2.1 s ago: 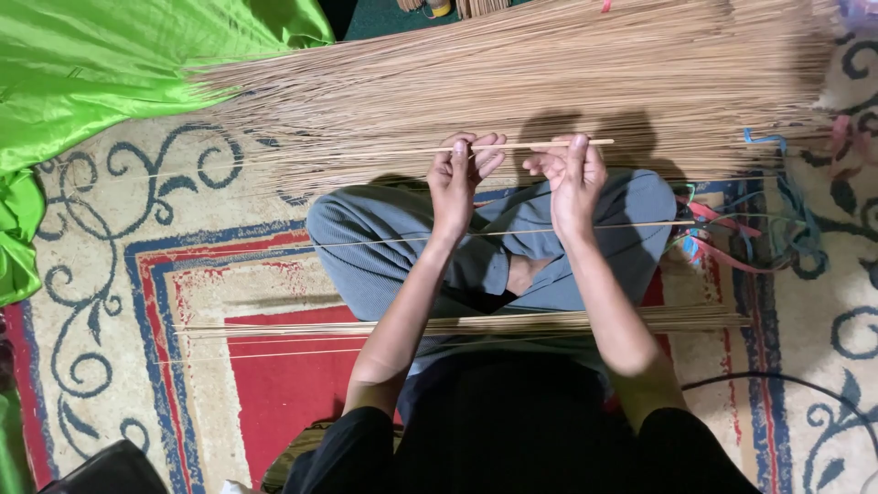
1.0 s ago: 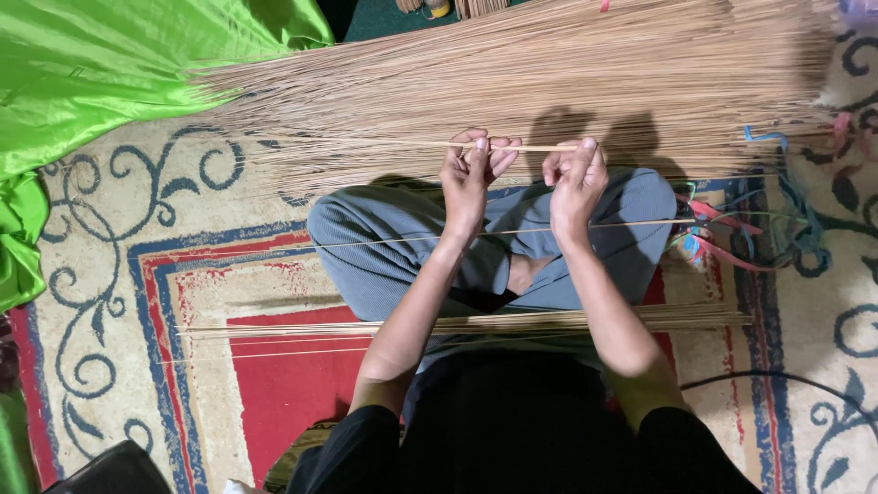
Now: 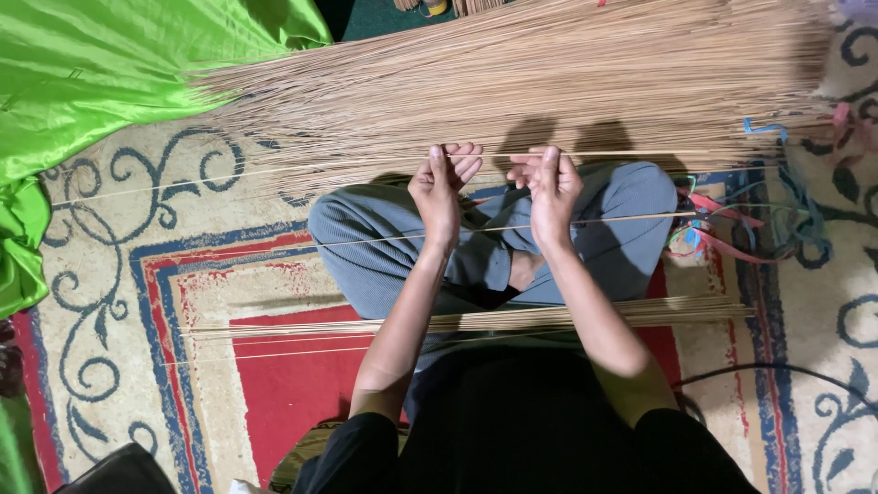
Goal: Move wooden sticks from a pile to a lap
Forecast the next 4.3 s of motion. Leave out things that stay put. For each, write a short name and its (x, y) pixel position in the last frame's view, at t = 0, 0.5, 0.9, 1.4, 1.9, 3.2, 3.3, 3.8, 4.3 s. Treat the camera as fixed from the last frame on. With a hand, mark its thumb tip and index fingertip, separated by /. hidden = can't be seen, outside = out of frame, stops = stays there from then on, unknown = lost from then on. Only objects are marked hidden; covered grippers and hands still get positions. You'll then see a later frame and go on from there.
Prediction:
long thin wooden stick: (391, 161) (401, 159) (401, 167) (405, 162) (442, 163) (498, 165) (496, 168) (504, 164) (496, 168)
left hand: (435, 148)/(459, 147) (448, 150)/(471, 155) (447, 156)/(467, 156) (452, 156)/(475, 161) (434, 162)/(460, 157) (404, 170)/(429, 166) (405, 170)/(429, 168) (381, 170)/(408, 166) (335, 180)/(359, 173)
right hand: (553, 150)/(532, 150) (558, 148)/(536, 151) (538, 153)/(528, 146) (555, 153)/(533, 156) (558, 158)/(542, 157) (547, 154)/(530, 158) (545, 152)/(528, 156) (562, 153)/(545, 155) (614, 151)/(609, 148)

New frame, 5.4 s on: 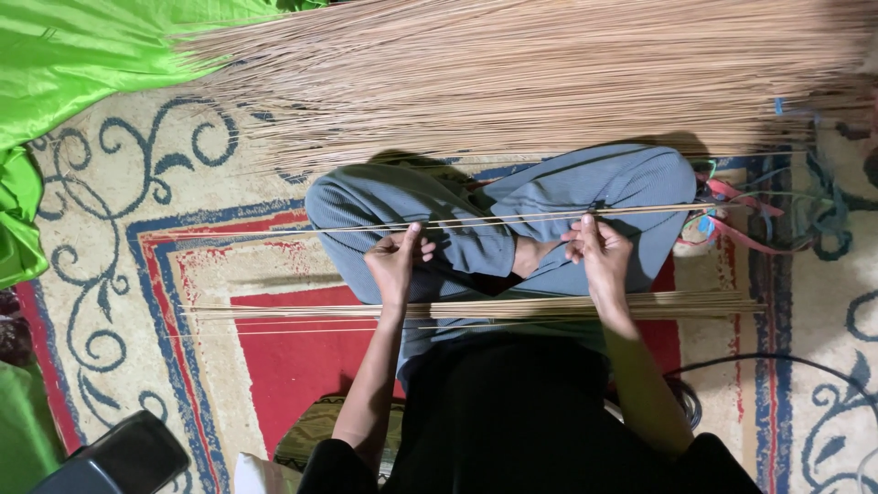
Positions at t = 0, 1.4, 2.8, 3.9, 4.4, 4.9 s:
long thin wooden stick: (466, 222) (449, 212) stops
long thin wooden stick: hidden hidden (361, 104) (324, 132) (323, 133) (322, 123)
left hand: (418, 224)/(420, 236) (440, 110)/(477, 101) (388, 101)/(385, 80) (454, 110)/(479, 108) (451, 115)/(472, 103) (444, 116)/(476, 123)
right hand: (588, 216)/(575, 226) (547, 98)/(541, 98) (613, 72)/(610, 72) (597, 99)/(571, 104) (573, 107)/(566, 108) (593, 113)/(571, 118)

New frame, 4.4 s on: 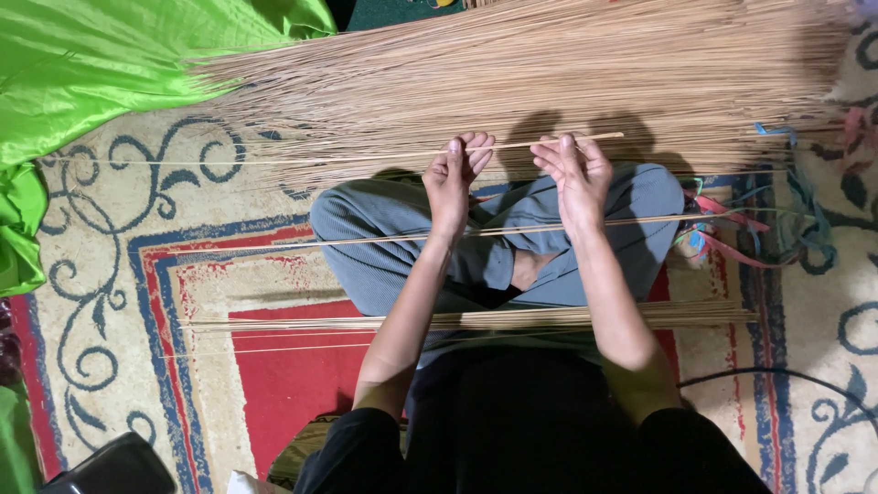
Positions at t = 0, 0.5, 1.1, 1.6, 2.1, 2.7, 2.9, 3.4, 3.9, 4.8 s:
long thin wooden stick: (336, 159) (335, 151) (378, 153) (401, 155) (415, 154) (434, 158) (433, 158) (461, 157) (481, 157) (494, 160)
left hand: (455, 143)/(474, 133) (448, 144)/(478, 150) (429, 148)/(449, 134) (430, 151)/(442, 141) (436, 152)/(448, 140) (426, 158)/(435, 154) (397, 156)/(417, 153) (397, 158)/(417, 149) (392, 157)/(401, 140) (369, 164)/(386, 158)
right hand: (567, 136)/(560, 137) (585, 142)/(565, 147) (582, 144)/(564, 144) (573, 139)/(547, 143) (543, 148)/(531, 148) (542, 145)/(530, 142) (562, 143)/(550, 141) (549, 147)/(556, 133) (555, 150)/(568, 129) (580, 147)/(581, 144)

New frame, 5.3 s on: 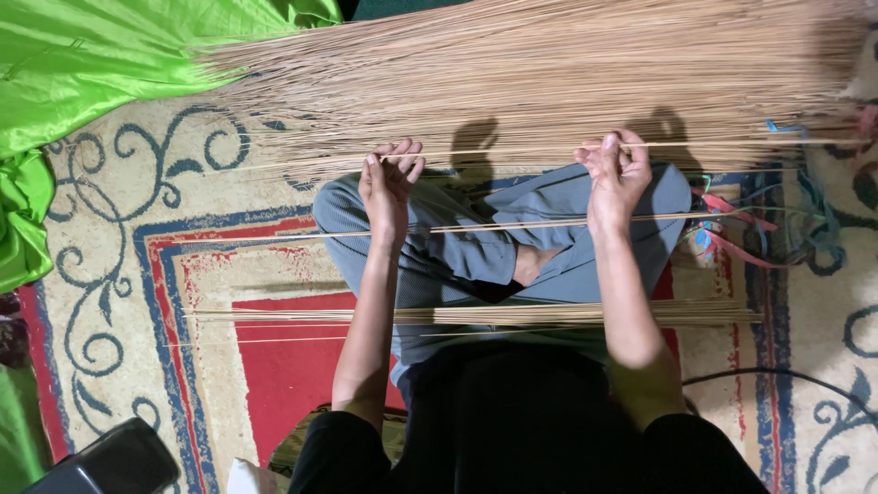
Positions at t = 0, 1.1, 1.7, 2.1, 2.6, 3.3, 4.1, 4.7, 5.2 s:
long thin wooden stick: (514, 151) (510, 158) (489, 164) (472, 218) (457, 230) (457, 228) (457, 228) (457, 228) hidden
long thin wooden stick: hidden hidden hidden hidden hidden hidden hidden (460, 102) (399, 123)
left hand: (369, 157)/(391, 152) (326, 156)/(350, 154) (387, 171)/(389, 155) (420, 216)/(427, 207) (416, 240)/(425, 238) (424, 219)/(432, 228) (438, 133)/(460, 116) (454, 102)/(448, 106) (427, 118)/(405, 124)
right hand: (614, 137)/(616, 132) (620, 144)/(620, 141) (600, 153)/(595, 150) (599, 194)/(590, 196) (573, 235)/(564, 232) (578, 211)/(571, 220) (583, 122)/(563, 106) (572, 100)/(590, 101) (569, 109)/(595, 126)

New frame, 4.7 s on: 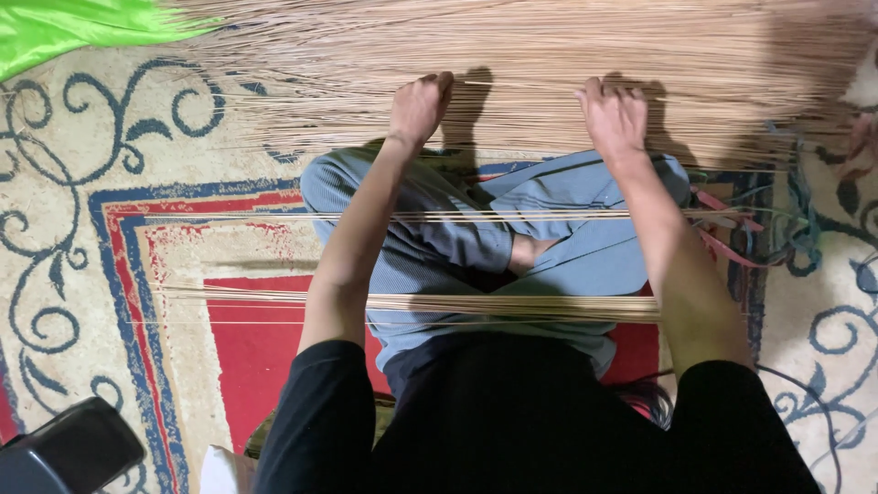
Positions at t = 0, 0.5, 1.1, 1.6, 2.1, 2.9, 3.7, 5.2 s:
long thin wooden stick: (460, 82) (399, 105) (397, 167) (381, 177) (359, 150) (350, 160) (356, 160) (439, 163)
left hand: (454, 82)/(447, 86) (431, 102)/(406, 107) (414, 165)/(425, 154) (449, 167)/(468, 163) (451, 161)/(482, 170) (456, 160)/(485, 161) (476, 161)/(501, 167) (399, 161)/(425, 158)
right hand: (576, 90)/(595, 92) (583, 104)/(607, 124) (627, 164)/(608, 163) (601, 169)/(578, 166) (595, 175)/(566, 175) (581, 170)/(570, 164) (571, 175)/(561, 165) (569, 165)/(550, 169)

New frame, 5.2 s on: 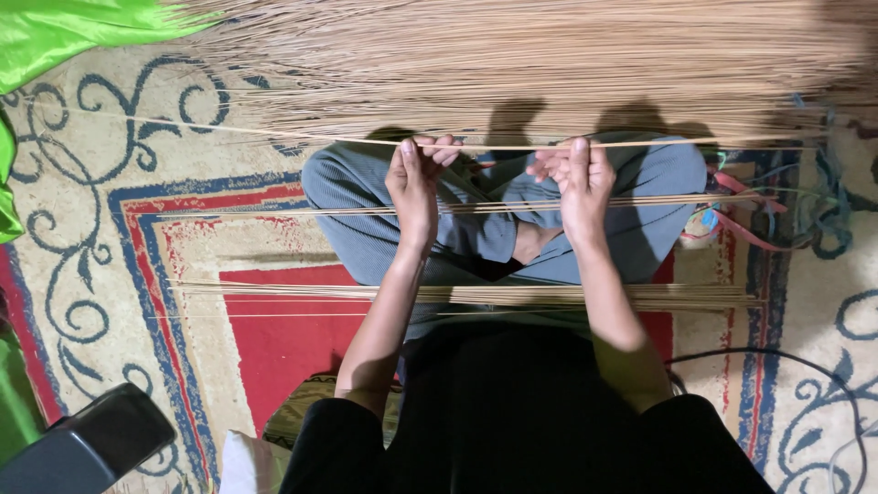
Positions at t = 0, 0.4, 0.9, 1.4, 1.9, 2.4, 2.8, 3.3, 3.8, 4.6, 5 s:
long thin wooden stick: (446, 145) (468, 151) (501, 154) (501, 146) (502, 148) (441, 152) (397, 168) (379, 170) (384, 165) (414, 172) (412, 167)
left hand: (404, 145)/(431, 140) (413, 145)/(441, 146) (411, 150)/(442, 148) (390, 143)/(426, 141) (358, 145)/(394, 143) (357, 152)/(385, 143) (421, 156)/(428, 140) (407, 158)/(412, 140) (413, 157)/(421, 148) (394, 170)/(401, 157) (377, 168)/(388, 150)
right hand: (584, 142)/(563, 148) (592, 142)/(572, 149) (570, 142)/(552, 148) (610, 135)/(588, 139) (601, 139)/(581, 144) (656, 136)/(666, 123) (593, 144)/(594, 140) (651, 143)/(660, 134) (645, 149)/(651, 143) (646, 158)/(631, 156) (667, 157)/(644, 150)

